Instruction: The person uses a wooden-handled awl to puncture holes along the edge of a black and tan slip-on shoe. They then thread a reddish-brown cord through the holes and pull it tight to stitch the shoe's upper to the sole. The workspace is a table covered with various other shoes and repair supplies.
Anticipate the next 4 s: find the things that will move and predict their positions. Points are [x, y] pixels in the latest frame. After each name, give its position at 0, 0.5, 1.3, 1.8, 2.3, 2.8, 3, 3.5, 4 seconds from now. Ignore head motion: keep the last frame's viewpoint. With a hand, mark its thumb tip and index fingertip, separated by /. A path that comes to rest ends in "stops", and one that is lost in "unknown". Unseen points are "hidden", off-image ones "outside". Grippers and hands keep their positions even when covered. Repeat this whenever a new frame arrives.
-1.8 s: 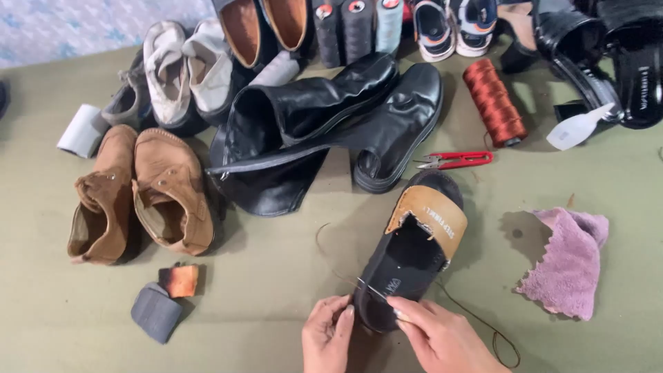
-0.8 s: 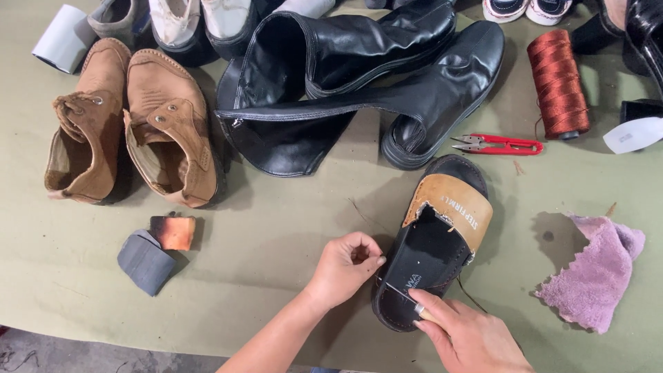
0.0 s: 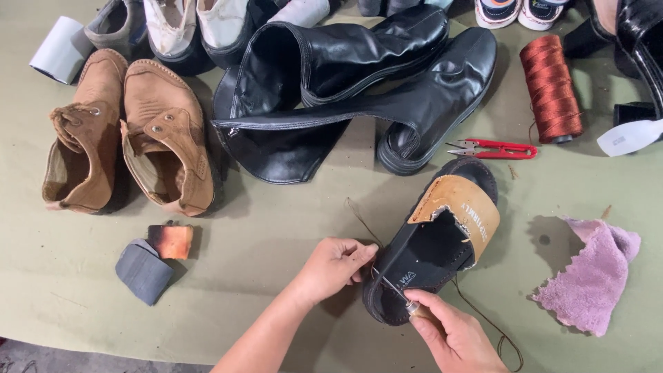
black and tan slide sandal: [433, 239] [430, 240] [430, 240] [440, 234] [443, 231] [443, 229] [443, 229] [443, 230] [435, 231]
wooden-handled awl: [415, 309] [414, 310] [413, 306] [413, 299] [408, 294] [401, 283] [399, 284] [402, 286] [407, 294]
reddish-brown stitching cord: [375, 251] [376, 264] [375, 254] [374, 223] [374, 223] [373, 235] [372, 235] [373, 236] [365, 246]
left hand: [376, 247]/[367, 269] [376, 263]/[368, 273] [374, 252]/[368, 262] [381, 280]/[363, 230] [376, 265]/[377, 236] [369, 254]/[367, 244] [367, 253]/[371, 242] [370, 253]/[370, 243] [358, 241]/[366, 255]
right hand: [417, 319]/[405, 296] [419, 321]/[406, 294] [416, 317]/[408, 291] [414, 310]/[406, 288] [412, 304]/[401, 282] [406, 294]/[396, 272] [404, 295]/[394, 273] [403, 296]/[394, 276] [412, 303]/[399, 287]

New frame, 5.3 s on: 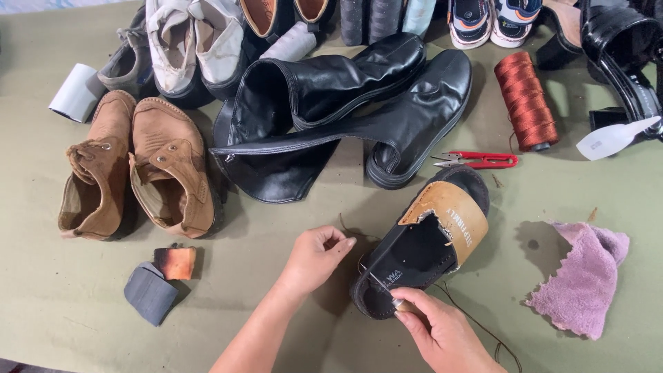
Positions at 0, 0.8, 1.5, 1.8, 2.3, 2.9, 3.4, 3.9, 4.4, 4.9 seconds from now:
reddish-brown stitching cord: [356, 241] [365, 256] [371, 252] [362, 251] [343, 257] [343, 257] [349, 265] [353, 265] [353, 265] [359, 265]
left hand: [351, 240]/[342, 255] [367, 255]/[359, 260] [373, 251]/[365, 256] [362, 249]/[358, 256] [337, 267]/[336, 242] [363, 278]/[358, 261] [361, 276]/[354, 269] [360, 277]/[361, 268] [361, 276]/[356, 271] [361, 274]/[363, 269]

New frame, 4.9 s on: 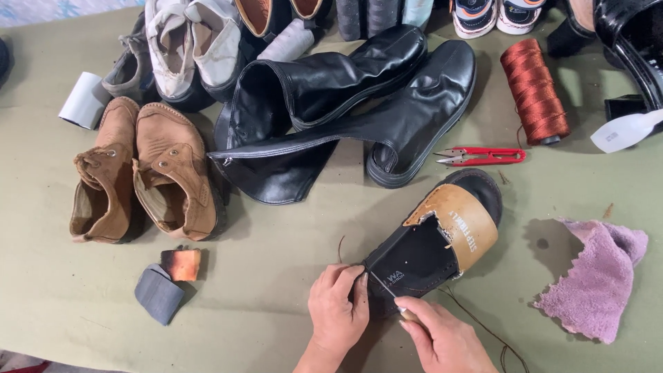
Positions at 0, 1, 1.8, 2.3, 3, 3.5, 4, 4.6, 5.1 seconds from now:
black and tan slide sandal: [429, 241] [435, 255] [440, 262] [445, 266] [441, 264] stops
wooden-handled awl: [405, 311] [407, 306] [409, 310] [417, 322] [441, 333] [429, 311] [437, 307] [423, 296] [426, 295]
reddish-brown stitching cord: [357, 268] [361, 271] [364, 272] [365, 272] [389, 293] [378, 289] stops
left hand: [360, 276]/[362, 271] [361, 275]/[364, 272] [365, 277]/[368, 274] [365, 277]/[368, 274] [366, 291]/[366, 278] [370, 298]/[369, 296] [367, 296]/[369, 291] [364, 295]/[356, 286] [359, 294]/[356, 288]
right hand: [409, 324]/[401, 302] [423, 331]/[403, 303] [425, 336]/[409, 307] [423, 331]/[408, 307] [446, 352]/[445, 304] [437, 326]/[430, 299] [446, 319]/[438, 295] [426, 304]/[427, 295] [420, 306]/[425, 288]

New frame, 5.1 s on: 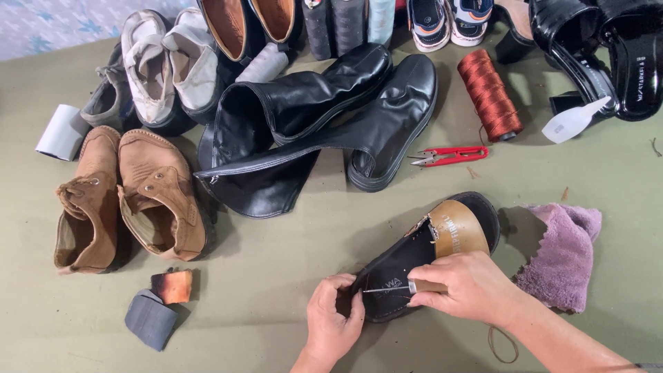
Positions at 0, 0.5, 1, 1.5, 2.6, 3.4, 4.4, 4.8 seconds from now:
black and tan slide sandal: [425, 255] [428, 258] [406, 243] [413, 243] stops
wooden-handled awl: [416, 287] [466, 295] [446, 220] [468, 310] [433, 323] [429, 322] [436, 323] [443, 325]
reddish-brown stitching cord: [367, 285] [369, 285] [375, 293] [383, 297] [388, 299] [388, 297] [390, 296] [394, 298]
left hand: [354, 293]/[350, 288] [358, 294]/[358, 289] [372, 324]/[371, 313] [375, 305]/[372, 301] [374, 297]/[374, 305] [379, 302]/[377, 295] [377, 297]/[376, 298] [375, 298]/[379, 304]
right hand: [411, 298]/[415, 281] [464, 311]/[464, 283] [422, 235]/[445, 192] [462, 330]/[461, 293] [442, 336]/[431, 308] [437, 334]/[426, 307] [442, 334]/[433, 309] [450, 338]/[440, 313]

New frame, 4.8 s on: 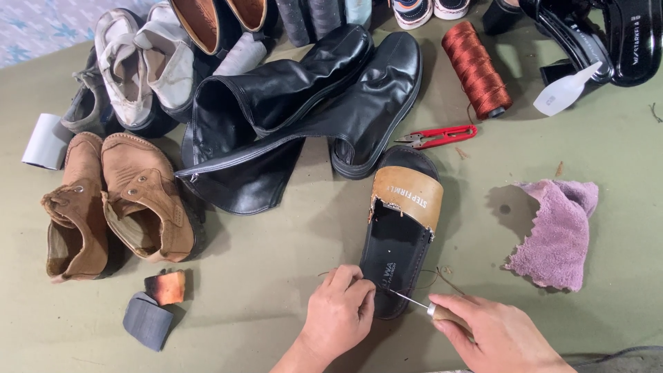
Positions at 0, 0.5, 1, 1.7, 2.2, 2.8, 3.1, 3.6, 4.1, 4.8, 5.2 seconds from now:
wooden-handled awl: [435, 311] [427, 310] [429, 311] [427, 310] [425, 307] [427, 305] [431, 305] [445, 296] [442, 297] [388, 288] [393, 286]
reddish-brown stitching cord: [382, 287] [379, 288] [380, 288] [380, 287] [379, 285] [379, 282] [380, 283] [370, 281] [375, 285] [362, 283] [363, 282]
left hand: [364, 288]/[368, 294] [366, 289]/[369, 289] [366, 291]/[371, 289] [366, 290]/[371, 288] [364, 287]/[370, 288] [367, 288]/[368, 283] [364, 288]/[367, 292] [351, 279]/[356, 274] [364, 285]/[367, 287] [361, 279]/[360, 278] [368, 281]/[360, 279]
right hand: [442, 324]/[433, 299] [433, 321]/[423, 298] [434, 322]/[425, 299] [433, 322]/[423, 299] [432, 318]/[422, 295] [434, 316]/[424, 292] [438, 318]/[429, 294] [451, 310]/[442, 284] [439, 318]/[447, 294] [399, 287]/[403, 287] [402, 288]/[403, 285]

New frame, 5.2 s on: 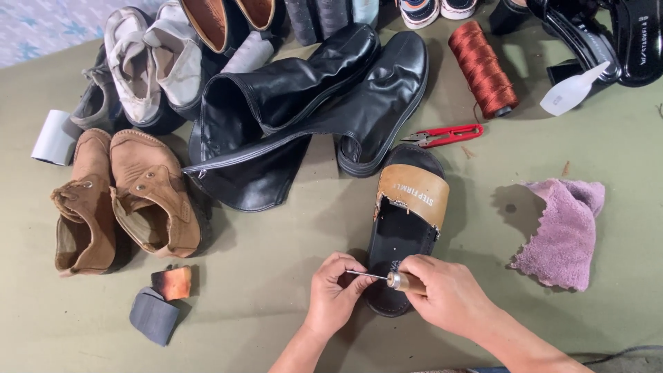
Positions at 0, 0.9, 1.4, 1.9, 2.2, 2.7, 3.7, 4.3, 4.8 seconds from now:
wooden-handled awl: [399, 281] [405, 258] [410, 267] [469, 269] [425, 283] stops
reddish-brown stitching cord: [369, 277] [382, 275] [371, 274] [343, 279] [368, 281] [450, 270] [367, 268] [379, 263] [373, 252]
left hand: [373, 276]/[366, 274] [379, 279]/[377, 274] [369, 274]/[369, 278] [300, 273]/[305, 279] [416, 345]/[444, 368] [351, 287]/[359, 267] [331, 248]/[336, 249] [326, 261]/[322, 252] [349, 262]/[356, 260]
right hand: [407, 283]/[408, 281] [397, 268]/[403, 271] [399, 278]/[406, 273] [464, 279]/[472, 260] [424, 368]/[375, 328] [590, 246]/[603, 221] [401, 279]/[403, 289] [400, 269]/[402, 273] [389, 254]/[393, 262]

